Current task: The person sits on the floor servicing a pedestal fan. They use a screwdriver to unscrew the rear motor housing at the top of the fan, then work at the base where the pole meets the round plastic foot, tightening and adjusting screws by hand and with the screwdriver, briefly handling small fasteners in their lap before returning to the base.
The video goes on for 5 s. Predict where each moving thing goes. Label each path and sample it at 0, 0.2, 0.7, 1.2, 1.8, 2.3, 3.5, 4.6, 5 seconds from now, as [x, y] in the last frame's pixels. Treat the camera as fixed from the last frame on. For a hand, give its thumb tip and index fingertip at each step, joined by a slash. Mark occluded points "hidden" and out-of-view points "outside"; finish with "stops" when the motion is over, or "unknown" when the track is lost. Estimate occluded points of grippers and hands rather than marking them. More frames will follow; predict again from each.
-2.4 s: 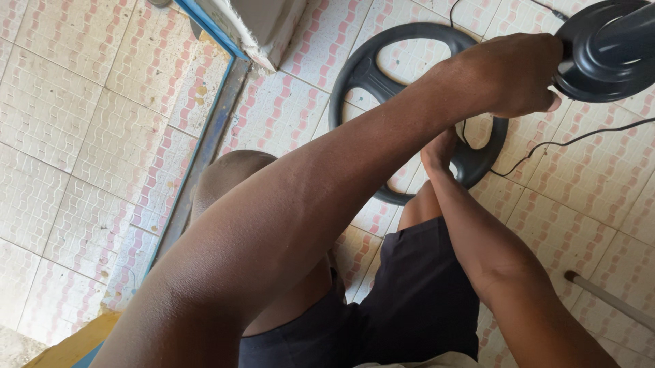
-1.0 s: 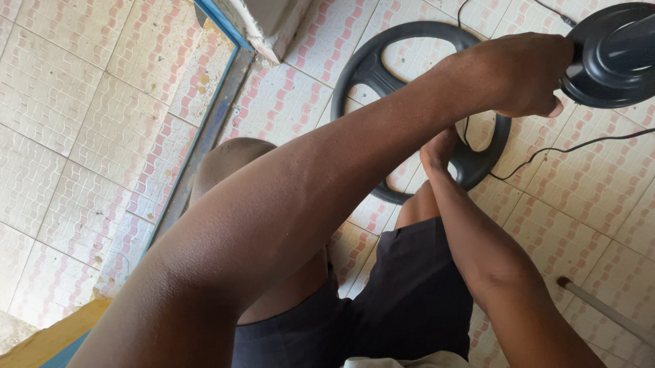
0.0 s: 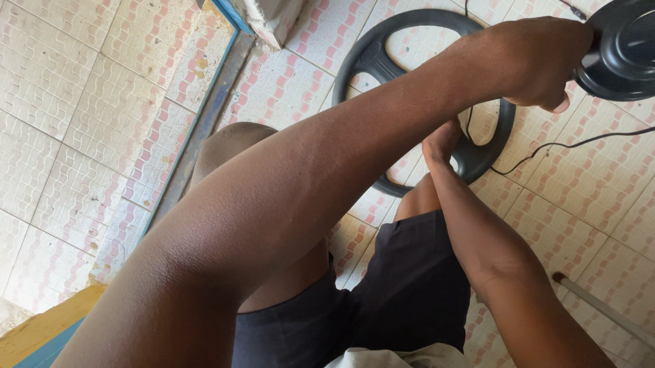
left hand: [561, 102]/[564, 65] [561, 104]/[561, 74] [565, 103]/[562, 68] [566, 102]/[569, 59] [568, 94]/[567, 62] [571, 91]/[573, 59] [570, 90]/[568, 64] [560, 73]/[555, 66] [558, 68]/[553, 68]

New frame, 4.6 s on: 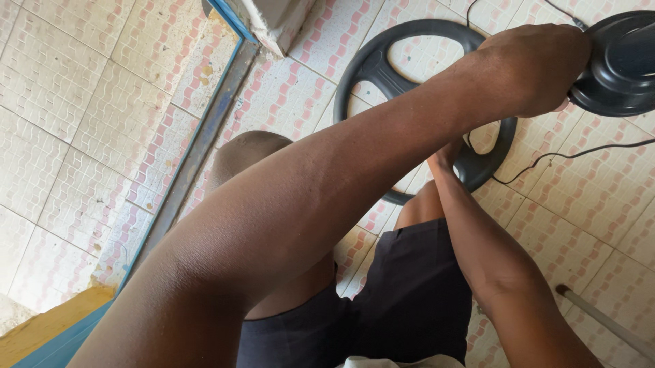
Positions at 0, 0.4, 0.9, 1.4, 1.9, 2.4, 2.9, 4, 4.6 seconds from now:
left hand: [559, 84]/[555, 77] [558, 79]/[553, 79] [561, 77]/[565, 71] [559, 82]/[560, 73] [556, 83]/[551, 79] [565, 87]/[555, 75] [562, 84]/[557, 72] [562, 78]/[563, 61] [560, 80]/[560, 68]
right hand: [423, 117]/[435, 114] [421, 120]/[439, 110] [419, 119]/[440, 108] [420, 116]/[437, 109] [423, 116]/[437, 108] [424, 118]/[448, 102] [425, 115]/[437, 107] stops

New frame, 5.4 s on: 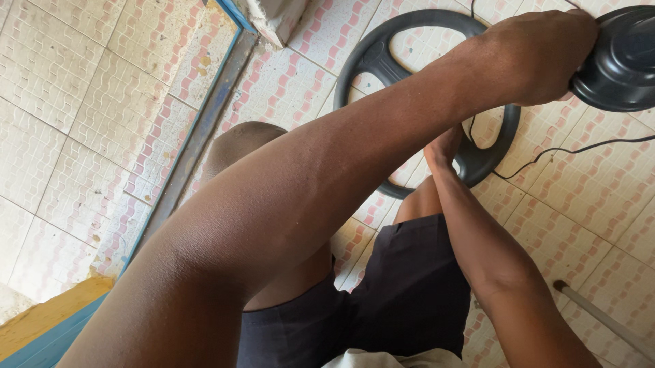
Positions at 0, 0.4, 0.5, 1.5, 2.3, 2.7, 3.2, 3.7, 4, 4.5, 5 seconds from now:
black round plastic pole cover: [618, 60] [619, 59] [618, 59] [629, 51] [589, 48] [566, 39] [456, 105] stops
small black and yellow screwdriver: hidden hidden hidden hidden [408, 197] [433, 251] [462, 297] outside outside hidden hidden
left hand: [566, 66]/[568, 56] [568, 65]/[566, 60] [569, 66]/[568, 57] [572, 58]/[576, 53] [515, 87]/[520, 57] [500, 91]/[495, 65] [496, 194]/[479, 166] [481, 264]/[503, 262] outside/[446, 355] unknown
right hand: [425, 111]/[440, 104] [423, 111]/[438, 104] [424, 110]/[437, 104] [396, 129]/[408, 113] [410, 171]/[413, 168] [439, 227]/[435, 225] [493, 260]/[487, 268] outside outside unknown

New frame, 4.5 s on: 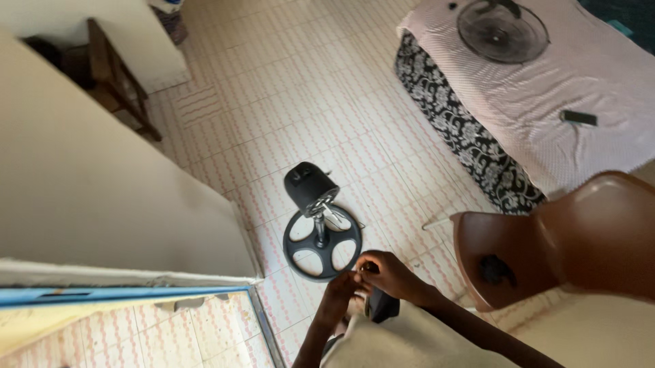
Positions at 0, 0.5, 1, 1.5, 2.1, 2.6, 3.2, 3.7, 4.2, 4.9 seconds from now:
small black and yellow screwdriver: [368, 268] [407, 215] [475, 175] [501, 172] [512, 97] [518, 80] [546, 82] [535, 85] [522, 104] [527, 104]
left hand: [356, 276]/[363, 279] [385, 219]/[393, 225] [455, 174]/[457, 183] [475, 174]/[475, 179] [492, 104]/[488, 111] [496, 89]/[495, 97] [526, 89]/[523, 96] [518, 90]/[517, 95] [519, 96]/[519, 100] [527, 98]/[527, 99]
right hand: [358, 275]/[361, 272] [396, 217]/[396, 215] [467, 172]/[467, 172] [492, 167]/[493, 165] [504, 91]/[504, 96] [512, 76]/[511, 81] [539, 76]/[538, 81] [530, 79]/[528, 83] [520, 97]/[517, 102] [526, 98]/[525, 102]

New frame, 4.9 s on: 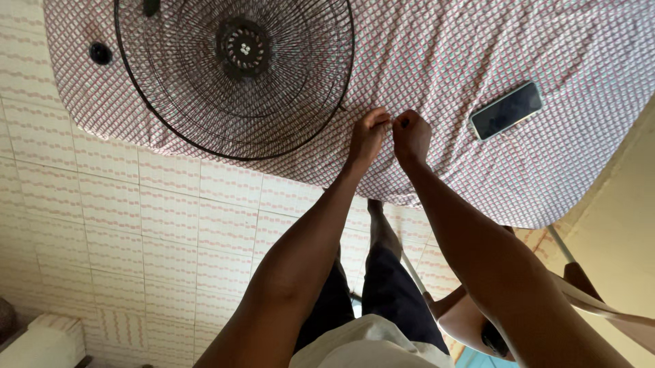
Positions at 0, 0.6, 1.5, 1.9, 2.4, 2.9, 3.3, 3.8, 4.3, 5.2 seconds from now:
small black and yellow screwdriver: [403, 123] [404, 142] [334, 174] [341, 211] [324, 296] outside outside outside outside outside
left hand: [395, 109]/[394, 93] [389, 129]/[392, 123] [311, 176]/[315, 172] [316, 211]/[322, 201] [321, 310]/[321, 300] outside outside outside outside outside
right hand: [394, 112]/[396, 116] [391, 133]/[400, 124] [345, 174]/[352, 170] [346, 223]/[340, 212] [327, 303]/[318, 300] outside outside outside outside outside

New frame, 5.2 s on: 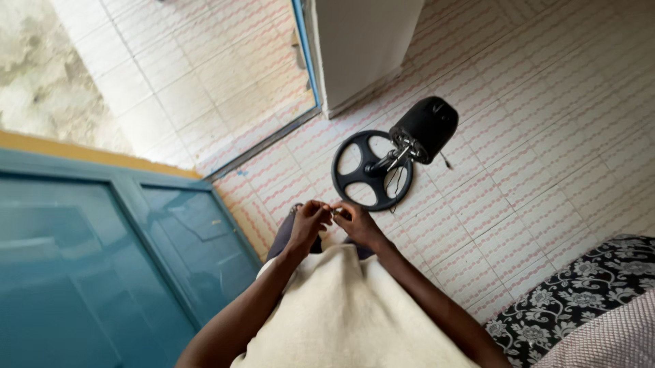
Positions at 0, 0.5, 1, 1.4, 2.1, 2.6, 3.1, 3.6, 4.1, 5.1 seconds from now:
small black and yellow screwdriver: [336, 212] [335, 208] [342, 227] hidden hidden hidden hidden hidden hidden hidden
left hand: [326, 205]/[328, 208] [337, 193]/[337, 197] [344, 214]/[344, 217] [338, 201]/[339, 204] [368, 167]/[369, 164] [363, 177]/[362, 175] [367, 185]/[370, 179] [383, 179]/[404, 162] [395, 172]/[406, 157] [397, 171]/[408, 154]
right hand: [334, 217]/[330, 208] [333, 212]/[334, 202] [339, 228]/[344, 220] [337, 208]/[335, 212] [348, 179]/[357, 171] [344, 184]/[354, 174] [345, 188]/[352, 179] [344, 190]/[353, 180] [350, 187]/[357, 175] [369, 176]/[373, 171]

